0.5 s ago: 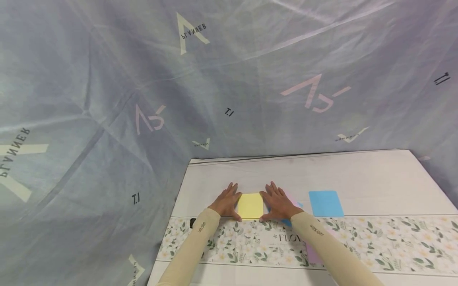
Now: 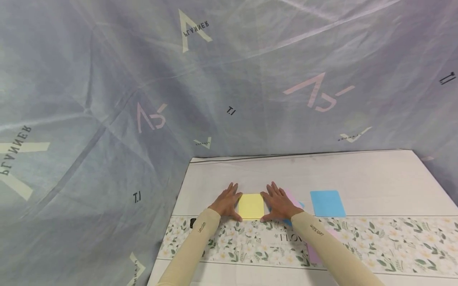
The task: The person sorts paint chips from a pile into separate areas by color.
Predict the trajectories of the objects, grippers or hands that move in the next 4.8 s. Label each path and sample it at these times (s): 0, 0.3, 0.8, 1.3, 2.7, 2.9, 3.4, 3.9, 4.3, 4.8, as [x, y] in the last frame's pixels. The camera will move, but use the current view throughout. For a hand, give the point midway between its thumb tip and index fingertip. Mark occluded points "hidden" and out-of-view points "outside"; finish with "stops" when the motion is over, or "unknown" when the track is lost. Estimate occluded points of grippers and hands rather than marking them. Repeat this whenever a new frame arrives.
left hand: [243, 208] [242, 208] [241, 208] [236, 206] [278, 204] stops
right hand: [262, 206] [261, 207] [261, 208] [276, 202] [298, 194] [298, 195] [297, 198] [295, 199] [294, 200] [298, 203]

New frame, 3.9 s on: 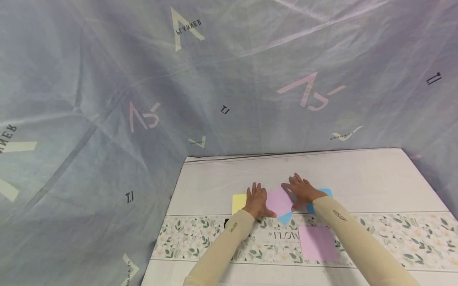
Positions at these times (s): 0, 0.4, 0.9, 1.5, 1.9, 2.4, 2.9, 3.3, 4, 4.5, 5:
pink paint chip: [279, 202] [278, 202] [281, 203] [284, 204] [284, 204] [287, 206] [294, 211] [302, 217] [313, 232] [318, 242] [320, 244]
left hand: [271, 203] [271, 202] [272, 204] [273, 206] [274, 207] [277, 208] [284, 212] [292, 219] [302, 234] [307, 242] unknown
right hand: [288, 198] [288, 198] [291, 201] [293, 202] [293, 202] [297, 205] [305, 210] [314, 217] [324, 233] [330, 242] [332, 244]

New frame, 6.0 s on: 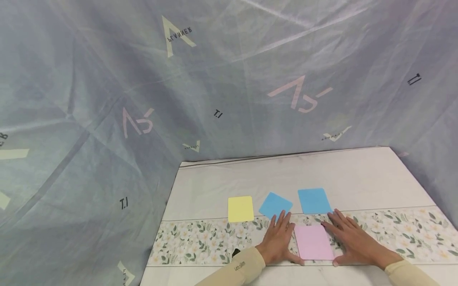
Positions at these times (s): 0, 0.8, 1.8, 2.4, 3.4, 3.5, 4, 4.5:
right hand: [329, 242] [351, 223] [302, 208] [290, 209] [284, 210] stops

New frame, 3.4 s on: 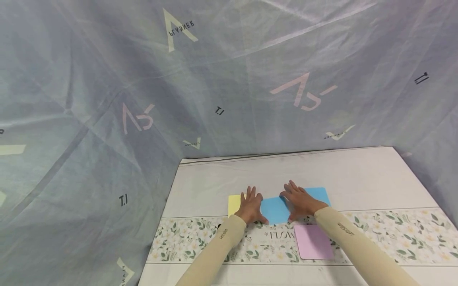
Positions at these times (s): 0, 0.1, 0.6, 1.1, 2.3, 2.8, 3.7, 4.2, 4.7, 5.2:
blue paint chip: [275, 211] [275, 210] [275, 210] [276, 210] [276, 210] [276, 210] [276, 209] [279, 206] [289, 203] [297, 200]
left hand: [266, 211] [266, 211] [267, 210] [267, 210] [266, 210] [266, 211] [267, 211] [270, 209] [279, 205] [287, 202]
right hand: [285, 209] [285, 208] [285, 209] [285, 208] [285, 209] [285, 208] [285, 207] [289, 205] [300, 202] [308, 200]

